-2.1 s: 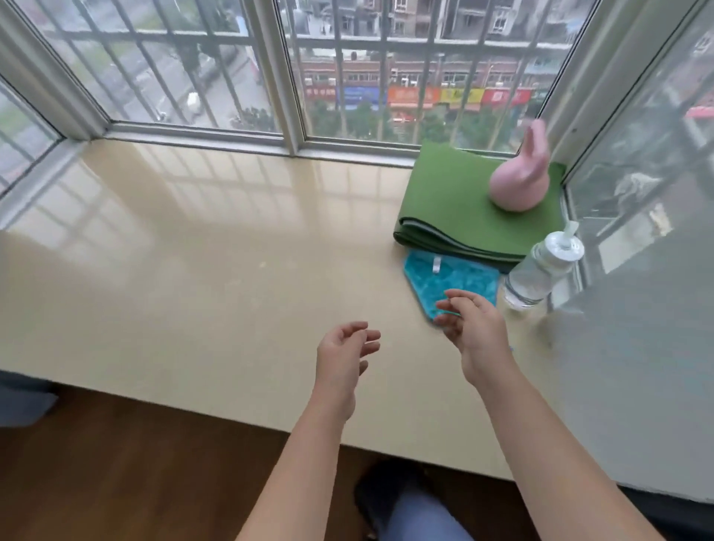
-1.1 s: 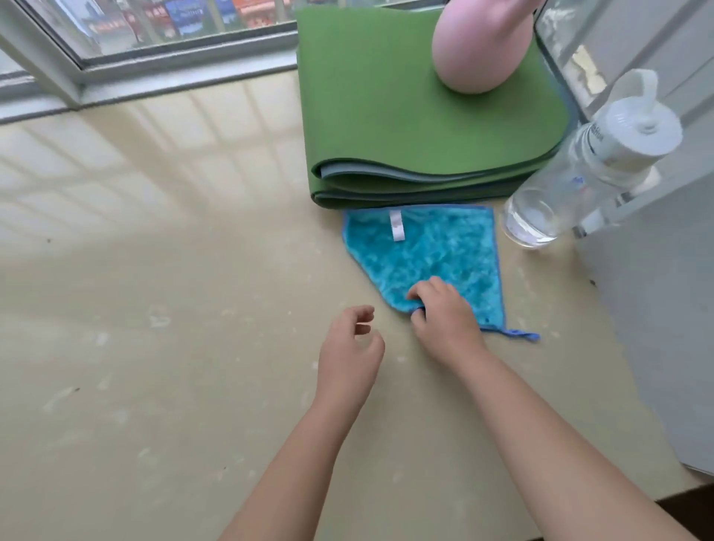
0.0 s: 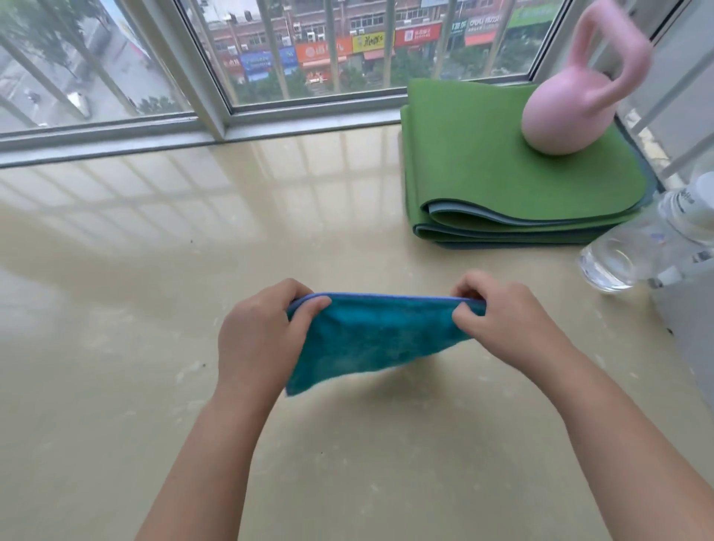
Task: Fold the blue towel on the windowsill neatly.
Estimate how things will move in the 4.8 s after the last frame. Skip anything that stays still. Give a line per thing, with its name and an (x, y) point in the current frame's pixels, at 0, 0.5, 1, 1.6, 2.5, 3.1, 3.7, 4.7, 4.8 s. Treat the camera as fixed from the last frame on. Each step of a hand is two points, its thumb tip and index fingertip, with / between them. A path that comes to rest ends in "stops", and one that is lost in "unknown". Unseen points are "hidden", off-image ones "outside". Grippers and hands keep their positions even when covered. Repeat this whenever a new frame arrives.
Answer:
blue towel: (377, 332) (372, 252) (382, 363) (385, 364) (383, 363) (384, 362) (385, 360) (358, 279) (359, 321)
left hand: (320, 289)/(313, 299) (314, 268)/(314, 272) (350, 385)/(341, 391) (358, 337)/(355, 312) (343, 361)/(320, 334) (349, 392)/(332, 357) (310, 306)/(312, 292) (291, 314)/(293, 311) (300, 363)/(300, 361)
right hand: (458, 306)/(449, 304) (456, 267)/(449, 263) (452, 392)/(439, 398) (360, 331)/(354, 310) (406, 330)/(425, 292) (418, 372)/(421, 334) (422, 287)/(424, 272) (437, 288)/(435, 282) (434, 339)/(430, 334)

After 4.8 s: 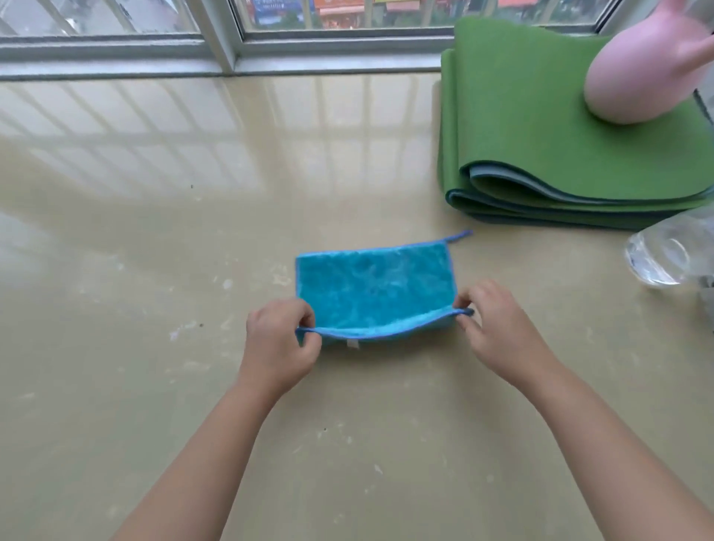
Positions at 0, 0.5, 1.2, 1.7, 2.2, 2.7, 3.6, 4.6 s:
blue towel: (377, 292) (375, 345) (376, 353) (378, 349) (379, 354) (375, 355) (375, 348) (375, 359)
left hand: (309, 334)/(308, 331) (319, 362)/(298, 385) (361, 321)/(358, 284) (350, 317)/(341, 283) (364, 355)/(359, 314) (364, 426)/(358, 390) (367, 382)/(360, 383) (363, 433)/(362, 385)
right hand: (459, 320)/(456, 315) (437, 369)/(456, 382) (371, 319)/(374, 280) (414, 300)/(433, 266) (406, 343)/(413, 303) (372, 421)/(367, 379) (385, 420)/(377, 366) (397, 430)/(388, 382)

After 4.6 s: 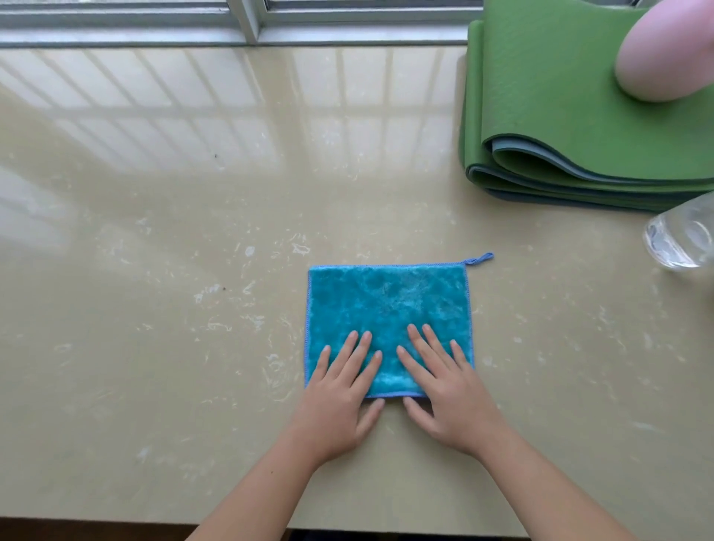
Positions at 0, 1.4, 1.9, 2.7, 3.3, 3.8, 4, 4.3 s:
blue towel: (389, 328) (388, 334) (395, 333) (403, 328) (406, 327) stops
left hand: (376, 395)/(376, 351) (377, 337)/(371, 304) (384, 349)/(375, 333) (398, 329)/(391, 291) (393, 302)/(388, 271) (382, 290)/(369, 257) (382, 304)/(365, 269) (393, 364)/(381, 322)
right hand: (408, 394)/(401, 350) (390, 346)/(395, 301) (380, 310)/(348, 279) (408, 323)/(412, 284) (417, 293)/(428, 256) (418, 286)/(428, 252) (418, 296)/(431, 260) (406, 367)/(407, 328)

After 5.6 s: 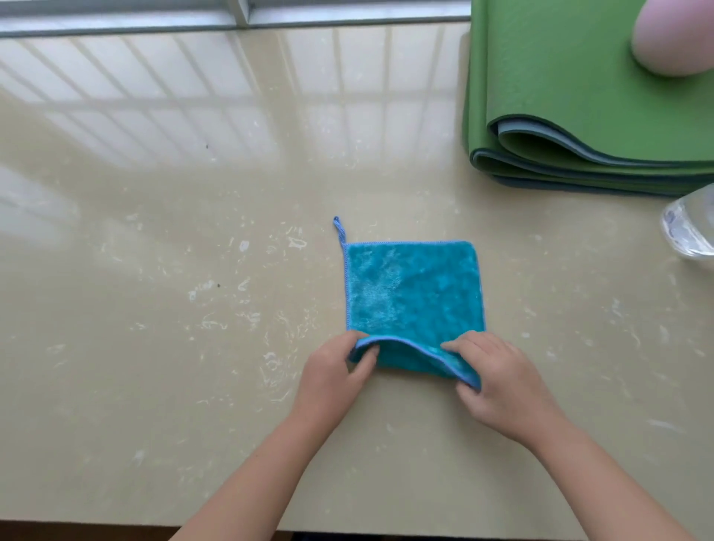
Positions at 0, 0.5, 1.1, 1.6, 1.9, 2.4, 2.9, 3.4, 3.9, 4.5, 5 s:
blue towel: (414, 310) (417, 297) (411, 283) stops
left hand: (374, 345)/(365, 355) (363, 284)/(354, 307) (351, 254)/(348, 273) (345, 263)/(344, 276) (343, 253)/(342, 266) (347, 258)/(328, 250) (400, 281)/(398, 251) (404, 284)/(385, 243) (391, 270)/(387, 236) (406, 285)/(402, 249) (373, 269)/(358, 243)
right hand: (464, 377)/(447, 355) (461, 296)/(463, 293) (456, 249)/(470, 263) (472, 247)/(469, 263) (473, 248)/(471, 261) (472, 250)/(476, 248) (417, 270)/(413, 239) (419, 278)/(437, 238) (483, 242)/(486, 208) (419, 276)/(426, 242) (403, 273)/(423, 228)

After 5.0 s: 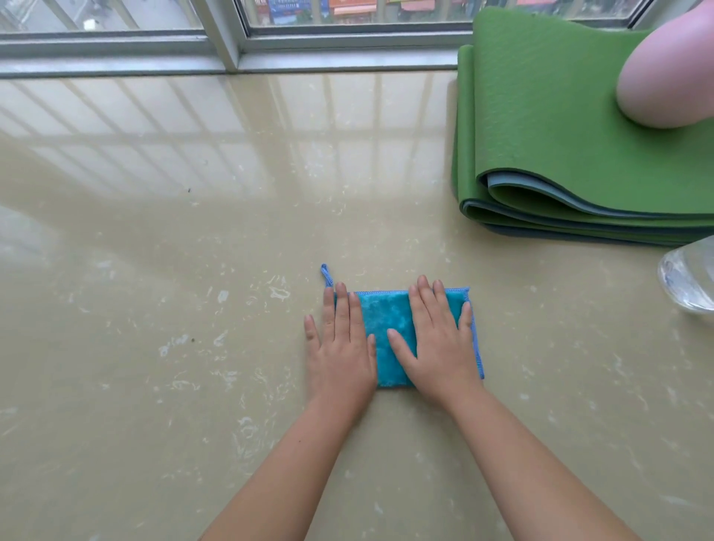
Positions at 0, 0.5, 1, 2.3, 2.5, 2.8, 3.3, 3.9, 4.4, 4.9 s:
blue towel: (404, 338) (404, 339) (403, 340) (394, 353) (384, 361) (380, 363) (383, 392) (374, 371) (373, 365) (372, 363)
left hand: (360, 323)/(344, 294) (380, 329)/(373, 301) (392, 375)/(383, 330) (400, 400)/(415, 381) (382, 411)/(394, 396) (393, 415)/(398, 398) (364, 446)/(378, 424) (351, 379)/(350, 380) (337, 340)/(327, 380) (328, 331)/(319, 360)
right hand: (391, 330)/(413, 277) (393, 330)/(398, 291) (415, 333)/(410, 293) (438, 428)/(425, 382) (459, 414)/(446, 355) (456, 421)/(435, 363) (434, 426)/(432, 411) (401, 368)/(400, 361) (398, 329)/(411, 344) (400, 320)/(419, 339)

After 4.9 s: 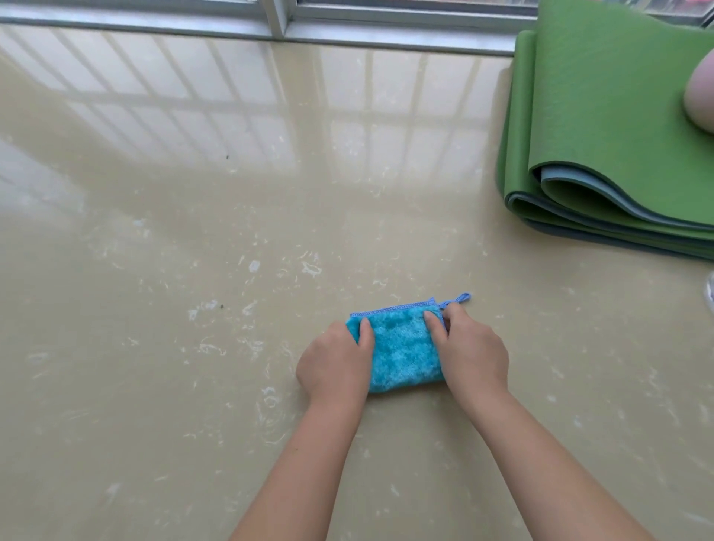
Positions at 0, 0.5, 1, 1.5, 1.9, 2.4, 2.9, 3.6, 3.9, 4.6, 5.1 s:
blue towel: (399, 348) (400, 345) (400, 348) (401, 347) (401, 349) (401, 348) (401, 344) (401, 340) (399, 339) (410, 350) (417, 347)
left hand: (358, 312)/(345, 339) (415, 340)/(417, 332) (413, 358)/(386, 301) (404, 361)/(395, 308) (393, 350)/(392, 306) (380, 307)/(371, 280) (380, 315)/(370, 267) (390, 402)/(399, 351) (385, 365)/(397, 334) (386, 322)/(374, 305) (379, 310)/(381, 291)
right hand: (432, 308)/(449, 330) (428, 309)/(446, 317) (432, 312)/(451, 315) (363, 339)/(361, 299) (393, 318)/(399, 283) (402, 312)/(408, 283) (402, 309)/(414, 270) (439, 379)/(413, 338) (434, 339)/(410, 333) (432, 313)/(444, 295) (460, 289)/(447, 268)

